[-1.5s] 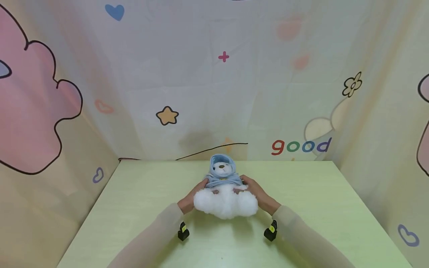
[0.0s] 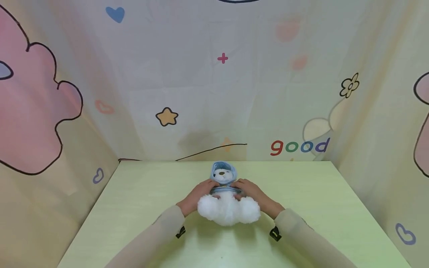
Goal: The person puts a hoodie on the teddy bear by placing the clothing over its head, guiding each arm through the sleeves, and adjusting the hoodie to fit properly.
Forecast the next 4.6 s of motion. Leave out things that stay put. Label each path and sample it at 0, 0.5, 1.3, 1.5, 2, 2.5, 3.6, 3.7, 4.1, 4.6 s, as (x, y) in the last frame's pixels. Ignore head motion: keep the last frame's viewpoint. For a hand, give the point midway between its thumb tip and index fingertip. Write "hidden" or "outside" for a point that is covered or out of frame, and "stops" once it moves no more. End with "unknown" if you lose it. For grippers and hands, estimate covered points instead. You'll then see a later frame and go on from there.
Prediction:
white teddy bear: (227, 199) (225, 201) (224, 202) (224, 202) (223, 202) (223, 199) (212, 190) (214, 192) (223, 197) (221, 200)
light blue toy hoodie: (225, 188) (224, 190) (223, 190) (222, 188) (221, 187) (220, 182) (216, 164) (217, 169) (222, 172) (220, 174)
left hand: (223, 187) (220, 190) (214, 193) (215, 191) (207, 195) (214, 191) (209, 172) (211, 173) (213, 180) (215, 186)
right hand: (233, 187) (234, 189) (238, 190) (237, 189) (235, 187) (230, 189) (229, 178) (229, 177) (235, 179) (229, 183)

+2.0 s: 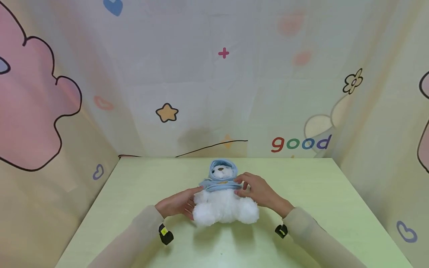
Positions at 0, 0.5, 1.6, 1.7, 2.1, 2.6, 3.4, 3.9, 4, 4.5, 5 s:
white teddy bear: (223, 198) (223, 195) (212, 186) (214, 188) (223, 193) (222, 196) (225, 197) (225, 198) stops
light blue toy hoodie: (221, 184) (221, 179) (216, 161) (218, 166) (222, 169) (221, 171) (223, 174) (223, 178) stops
left hand: (208, 192) (214, 188) (209, 168) (212, 170) (214, 177) (216, 183) (217, 187) (219, 192) (220, 194) (216, 190) (220, 193)
right hand: (236, 184) (230, 186) (229, 174) (230, 174) (236, 176) (229, 180) (233, 186) (236, 190) (234, 194) (238, 190) (235, 193)

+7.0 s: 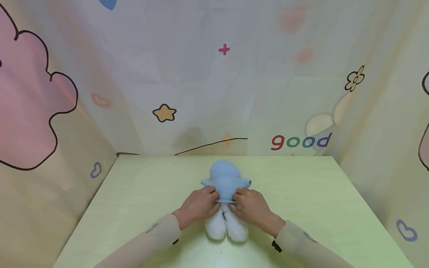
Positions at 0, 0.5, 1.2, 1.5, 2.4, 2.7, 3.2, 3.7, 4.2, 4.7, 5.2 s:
left hand: (220, 197) (218, 168) (222, 165) (223, 166) (222, 172) (223, 169) (223, 172) (224, 169) (223, 172) (224, 173) (222, 182)
right hand: (235, 200) (235, 172) (227, 163) (229, 166) (230, 164) (229, 166) (231, 169) (229, 167) (230, 170) (232, 172) (232, 180)

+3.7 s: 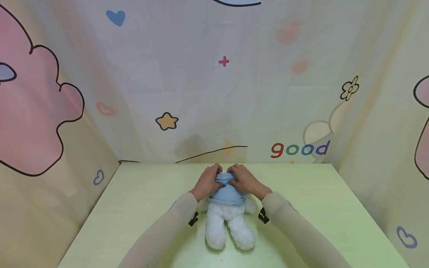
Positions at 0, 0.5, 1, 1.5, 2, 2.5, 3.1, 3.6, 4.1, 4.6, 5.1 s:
left hand: (224, 176) (223, 179) (224, 181) (223, 189) (221, 192) (219, 199) (217, 199) (221, 198) stops
right hand: (229, 174) (231, 177) (233, 180) (232, 187) (238, 191) (238, 199) (242, 198) (240, 199) (242, 196) (239, 197) (236, 198)

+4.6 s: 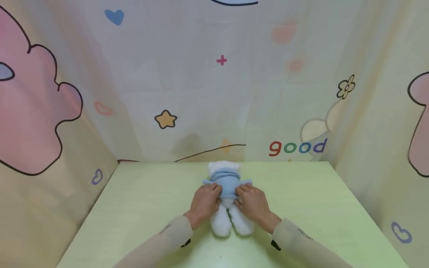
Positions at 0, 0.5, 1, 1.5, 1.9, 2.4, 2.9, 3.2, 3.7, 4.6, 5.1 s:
white teddy bear: (227, 199) (226, 199) (226, 197) (227, 197) (231, 188) (224, 191) (220, 190) (224, 193) (224, 193) stops
light blue toy hoodie: (227, 185) (225, 184) (226, 183) (228, 182) (223, 171) (220, 175) (217, 176) (223, 177) (223, 178) (226, 188) (227, 190)
left hand: (220, 192) (221, 194) (215, 185) (226, 183) (221, 177) (217, 177) (209, 181) (210, 184) (220, 186) (221, 191) (221, 190)
right hand: (238, 195) (234, 196) (243, 181) (245, 183) (242, 167) (227, 177) (236, 186) (240, 184) (233, 183) (235, 191) (235, 191)

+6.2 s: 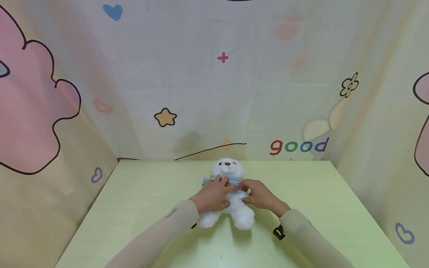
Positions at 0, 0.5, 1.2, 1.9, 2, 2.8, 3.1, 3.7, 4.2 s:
right hand: (241, 191) (240, 188) (242, 186) (241, 181) (242, 181) (248, 181) (251, 182) (246, 180) (250, 181)

